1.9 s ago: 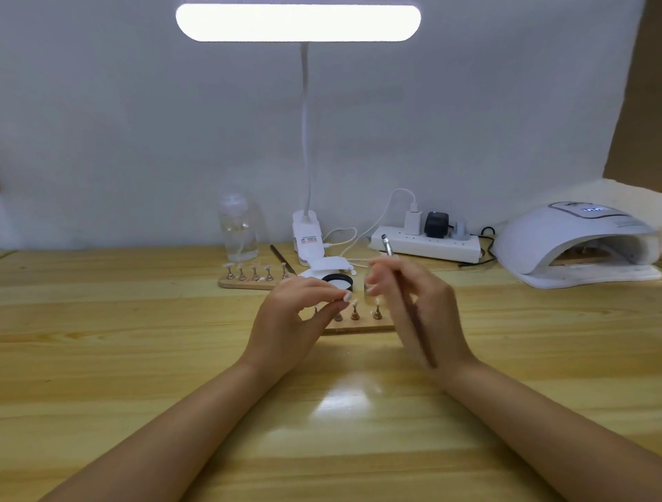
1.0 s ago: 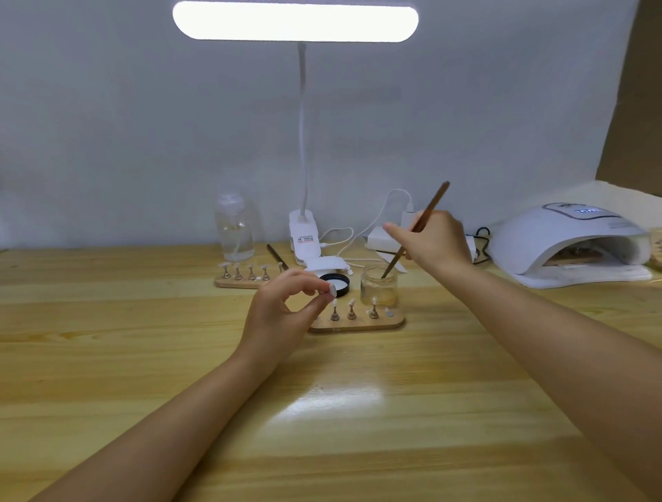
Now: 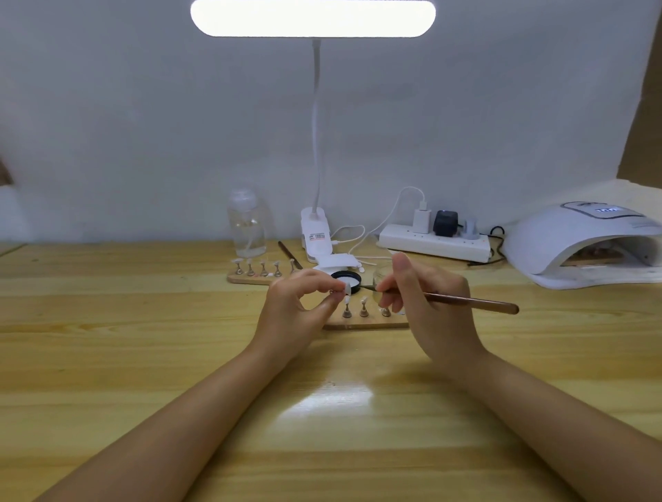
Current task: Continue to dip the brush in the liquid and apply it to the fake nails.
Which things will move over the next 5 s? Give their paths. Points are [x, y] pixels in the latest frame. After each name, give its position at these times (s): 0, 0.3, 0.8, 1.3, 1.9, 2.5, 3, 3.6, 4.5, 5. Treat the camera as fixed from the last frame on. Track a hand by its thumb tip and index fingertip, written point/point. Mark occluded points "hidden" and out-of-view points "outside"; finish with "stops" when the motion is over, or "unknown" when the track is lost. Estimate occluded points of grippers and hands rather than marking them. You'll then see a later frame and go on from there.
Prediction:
brown-handled nail brush: [443, 298] [431, 302] [430, 296] [428, 295] [428, 293] [433, 293] [441, 285] [429, 294] stops
right hand: [393, 251]/[376, 286] [385, 263]/[368, 298] [391, 259]/[368, 296] [388, 257]/[366, 290] [390, 255]/[367, 292] [393, 252]/[368, 282] [409, 245]/[378, 287] [391, 254]/[366, 291] [388, 254]/[363, 288] [386, 254]/[364, 284]

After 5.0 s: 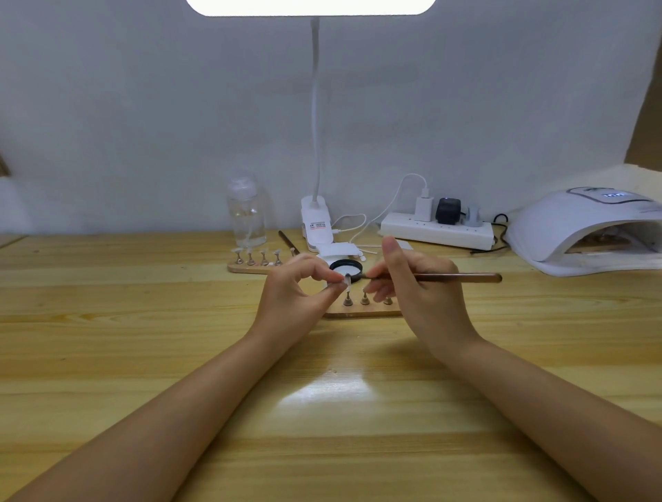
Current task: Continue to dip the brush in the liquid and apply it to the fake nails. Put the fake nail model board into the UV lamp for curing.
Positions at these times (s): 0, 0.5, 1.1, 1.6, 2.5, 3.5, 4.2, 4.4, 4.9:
brown-handled nail brush: [427, 277] [430, 274] [433, 278] [432, 278] [428, 280] [397, 289] [450, 284] [449, 289] [455, 282]
fake nail on small metal stand: [344, 281] [345, 281] [345, 280] [344, 278] [342, 277] [351, 274] [404, 287] [405, 294] outside
left hand: [347, 285]/[346, 277] [346, 284]/[346, 277] [346, 285]/[346, 277] [346, 281]/[347, 276] [346, 279]/[350, 275] [355, 283]/[357, 264] [364, 309]/[342, 256] [361, 310]/[345, 261] [360, 312]/[351, 268]
right hand: [386, 240]/[364, 271] [388, 237]/[366, 268] [390, 238]/[367, 267] [392, 240]/[368, 280] [388, 242]/[364, 280] [343, 283]/[354, 265] [399, 278]/[407, 267] [398, 288]/[407, 275] [429, 263]/[423, 258]

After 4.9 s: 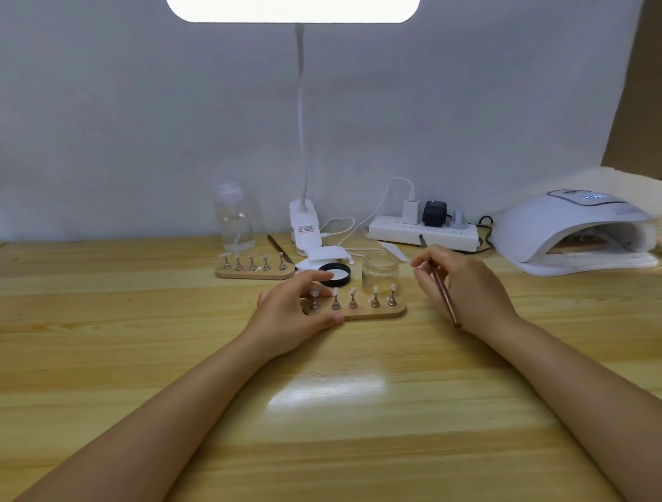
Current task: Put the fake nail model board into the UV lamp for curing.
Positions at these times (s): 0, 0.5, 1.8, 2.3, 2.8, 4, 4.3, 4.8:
brown-handled nail brush: [441, 284] [426, 302] [410, 286] stops
wooden fake nail board: [354, 308] [356, 289] [592, 254] [585, 248] [599, 247] [595, 239] stops
wooden fake nail board: [578, 245] [578, 245] hidden hidden hidden [640, 272] outside outside
left hand: [348, 316]/[338, 272] [346, 302]/[332, 264] [601, 254]/[571, 227] [577, 257]/[550, 236] [587, 262]/[558, 224] [587, 248]/[553, 218] [585, 253]/[552, 218] [583, 254]/[550, 218]
right hand: [415, 266]/[409, 261] [421, 280]/[401, 269] [645, 242]/[628, 237] unknown

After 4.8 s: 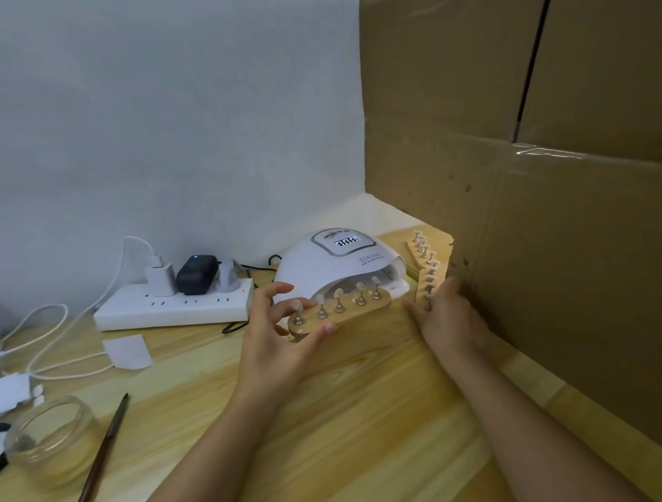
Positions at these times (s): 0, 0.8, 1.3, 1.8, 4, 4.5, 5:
brown-handled nail brush: [104, 449] [104, 449] [104, 449] [104, 449] [104, 449] [104, 449] [113, 479]
wooden fake nail board: [340, 311] [337, 309] [360, 315] [358, 292] [342, 291] stops
left hand: [333, 327]/[296, 291] [331, 324]/[295, 291] [351, 339]/[315, 281] [330, 317]/[291, 269] [231, 280]/[217, 246] outside outside
right hand: [405, 294]/[439, 290] [413, 293]/[403, 288] [393, 301]/[387, 303] [382, 282]/[379, 283] [262, 314]/[252, 340] [52, 410]/[79, 439] [55, 491]/outside

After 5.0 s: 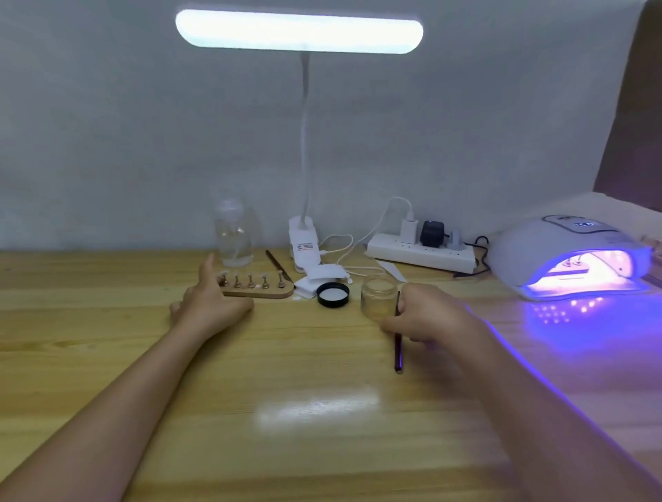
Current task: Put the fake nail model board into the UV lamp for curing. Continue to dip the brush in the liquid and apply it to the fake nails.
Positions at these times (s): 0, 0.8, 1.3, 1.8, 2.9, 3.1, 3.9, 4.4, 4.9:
brown-handled nail brush: [398, 333] [484, 239] [496, 267] [448, 250] [451, 251] [471, 249] [405, 328] [390, 329] [391, 328]
wooden fake nail board: [251, 289] [246, 311] [336, 338] [351, 333] [349, 327] [349, 326] [332, 331] stops
fake nail on small metal stand: [223, 279] [223, 279] [223, 279] [223, 279] [223, 279] [223, 279] [325, 319] stops
left hand: [248, 296]/[213, 250] [240, 320]/[231, 307] [324, 341]/[323, 318] [323, 325]/[329, 320] [335, 333]/[327, 305] [332, 332]/[325, 307] [322, 323]/[329, 316] stops
right hand: [386, 318]/[404, 320] [464, 234]/[463, 234] [478, 229]/[441, 252] [410, 227]/[422, 254] [428, 234]/[430, 259] [450, 229]/[448, 255] [359, 290]/[342, 320] [345, 297]/[333, 328] [348, 293]/[333, 321]

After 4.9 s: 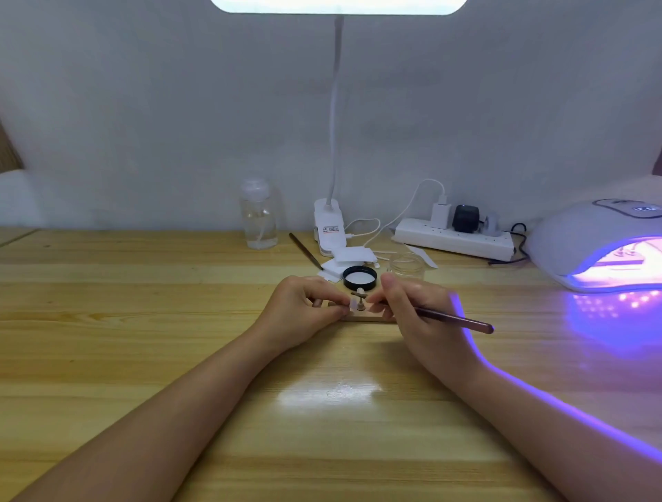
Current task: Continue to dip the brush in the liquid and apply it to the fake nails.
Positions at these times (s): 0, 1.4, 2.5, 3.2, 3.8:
brown-handled nail brush: [424, 313] [428, 307] [427, 306] [432, 307] [443, 304]
right hand: [382, 272]/[364, 302] [389, 273]/[368, 299] [387, 271]/[367, 303] [394, 270]/[370, 299] [410, 261]/[383, 277]

